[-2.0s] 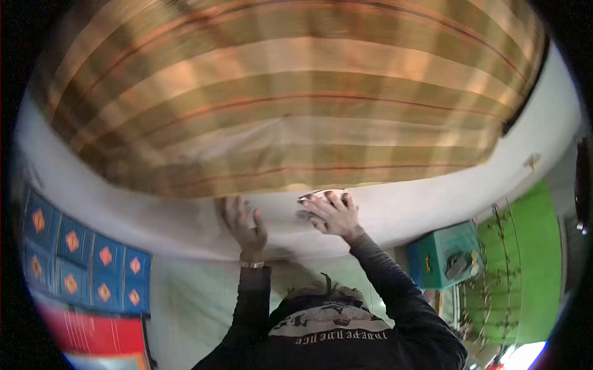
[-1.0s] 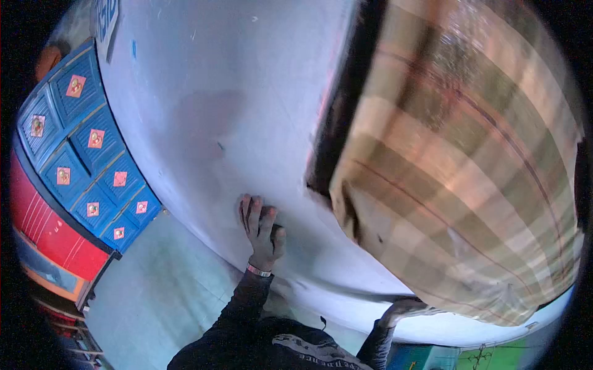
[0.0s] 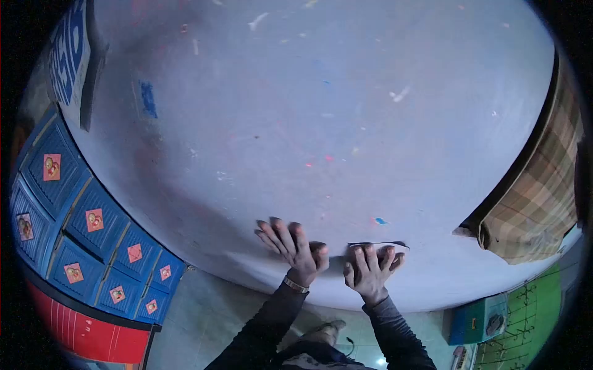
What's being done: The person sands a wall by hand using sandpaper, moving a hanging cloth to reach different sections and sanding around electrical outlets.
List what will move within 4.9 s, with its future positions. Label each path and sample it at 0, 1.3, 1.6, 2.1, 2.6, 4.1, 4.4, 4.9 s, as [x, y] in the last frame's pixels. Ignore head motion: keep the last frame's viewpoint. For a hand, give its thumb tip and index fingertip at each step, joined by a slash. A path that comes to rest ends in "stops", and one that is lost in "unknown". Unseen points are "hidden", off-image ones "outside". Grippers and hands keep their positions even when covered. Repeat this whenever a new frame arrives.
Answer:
sandpaper sheet: [378, 250] outside outside hidden hidden hidden hidden hidden
left hand: [324, 246]/[293, 218] outside unknown
right hand: [355, 259]/[369, 239] outside [377, 8]/outside unknown

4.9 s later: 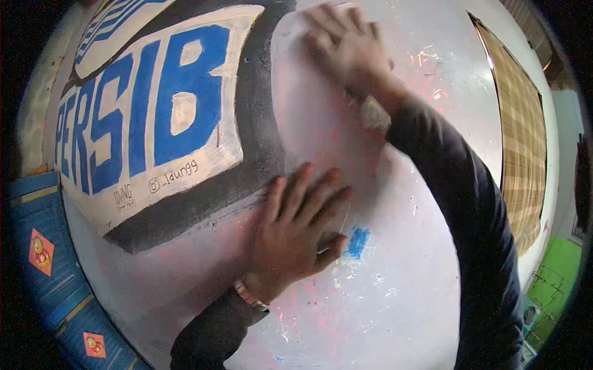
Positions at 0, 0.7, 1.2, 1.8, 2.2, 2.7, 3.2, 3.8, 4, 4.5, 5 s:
sandpaper sheet: [341, 28] [432, 78] [366, 286] [374, 224] [365, 286] [411, 310] [454, 287] [429, 303] [470, 270] [457, 271] [423, 299]
left hand: [342, 236]/[343, 188] [317, 247]/[301, 199] [333, 299]/[304, 269] [321, 325]/[288, 306] [313, 332]/[286, 314] [323, 329]/[287, 312] [386, 313]/[369, 289] [393, 313]/[370, 296] [400, 309]/[373, 294] [398, 312]/[373, 298] [319, 322]/[289, 302]
right hand: [319, 43]/[315, 17] [412, 93]/[409, 68] [366, 297]/[361, 268] [353, 265]/[349, 235] [361, 302]/[364, 277] [385, 318]/[394, 300] [430, 292]/[444, 274] [409, 313]/[415, 297] [451, 277]/[460, 260] [443, 282]/[454, 263] [403, 307]/[417, 288]

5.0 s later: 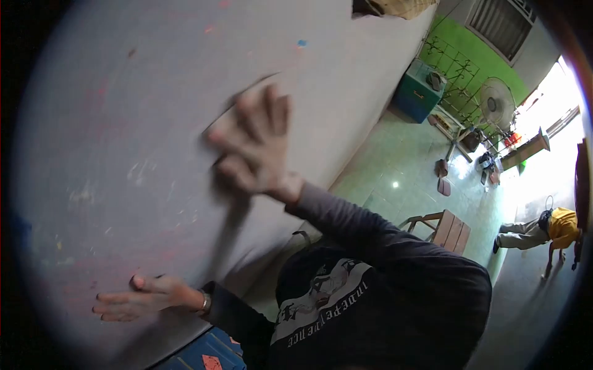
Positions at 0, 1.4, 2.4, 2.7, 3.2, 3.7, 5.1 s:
sandpaper sheet: [250, 113] [208, 160] [323, 101] [327, 107] [340, 70] [290, 76] outside
left hand: [134, 281]/[96, 297] [164, 256]/[111, 256] [196, 202]/[135, 204] [224, 164]/[158, 163] [268, 121]/[206, 115] [291, 126]/[236, 102] [112, 285]/[68, 290]
right hand: [224, 147]/[222, 103] [198, 199]/[193, 153] [296, 112]/[309, 82] [294, 125]/[298, 96] [309, 90]/[313, 64] [274, 114]/[261, 83] [138, 46]/outside

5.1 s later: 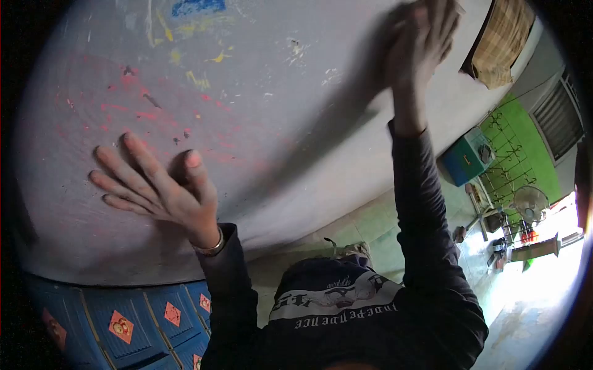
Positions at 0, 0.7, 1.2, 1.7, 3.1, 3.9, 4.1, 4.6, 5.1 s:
sandpaper sheet: [431, 23] [304, 36] [324, 61] [422, 32] [435, 82] [447, 57] [409, 61] [437, 30] [385, 27]
left hand: [200, 153]/[126, 129] [196, 171]/[142, 147] [200, 181]/[147, 158] [211, 170]/[154, 144] outside [367, 27]/outside [336, 37]/outside [242, 54]/outside [145, 114]/[92, 62]
right hand: [386, 12]/outside [285, 68]/[277, 13] [278, 101]/[276, 49] [374, 50]/[391, 8] [420, 58]/[427, 27] [429, 42]/[442, 13] [390, 88]/[390, 45] [378, 41]/[411, 3] [314, 52]/[342, 3]

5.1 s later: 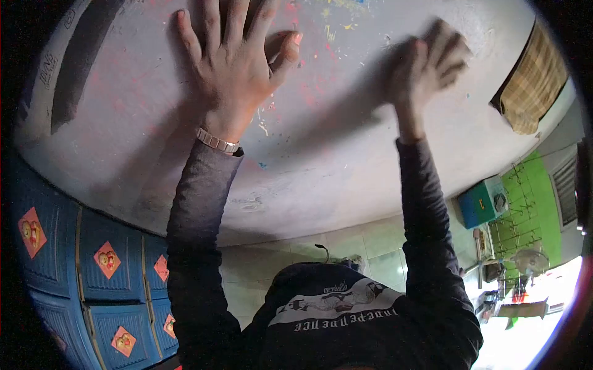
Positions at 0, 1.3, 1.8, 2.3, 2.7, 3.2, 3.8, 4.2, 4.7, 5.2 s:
sandpaper sheet: [442, 48] [369, 71] [412, 92] [474, 66] [478, 41] hidden hidden hidden hidden hidden
left hand: [301, 30]/outside [229, 38]/outside [296, 35]/outside [389, 20]/outside unknown
right hand: [395, 51]/[419, 26] [345, 93]/[349, 58] [382, 97]/[395, 70] [439, 65]/[451, 43] [460, 56]/[463, 29] unknown

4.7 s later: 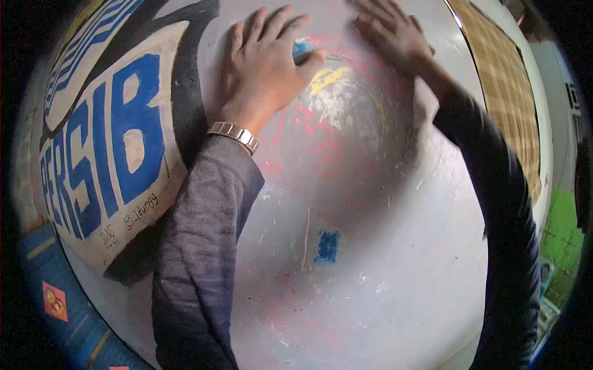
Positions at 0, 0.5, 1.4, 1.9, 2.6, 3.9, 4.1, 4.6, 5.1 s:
sandpaper sheet: [391, 20] [414, 33] [445, 55] [386, 34] [306, 56] [302, 41] [372, 23] [436, 53] [459, 78]
left hand: [318, 50]/[304, 12] [311, 57]/[300, 18] [332, 71]/[310, 23] [345, 116]/[329, 67] [300, 247]/[307, 201] [289, 85]/[237, 48] [307, 96]/[245, 54] [357, 79]/[336, 28] [430, 102]/[418, 55]
right hand: [364, 25]/[357, 2] [390, 14]/[390, 2] [419, 30]/[410, 13] [341, 21]/[324, 1] [236, 38]/[233, 13] [290, 51]/[274, 26] [327, 20]/[313, 2] [419, 65]/[408, 37] [449, 97]/[435, 67]

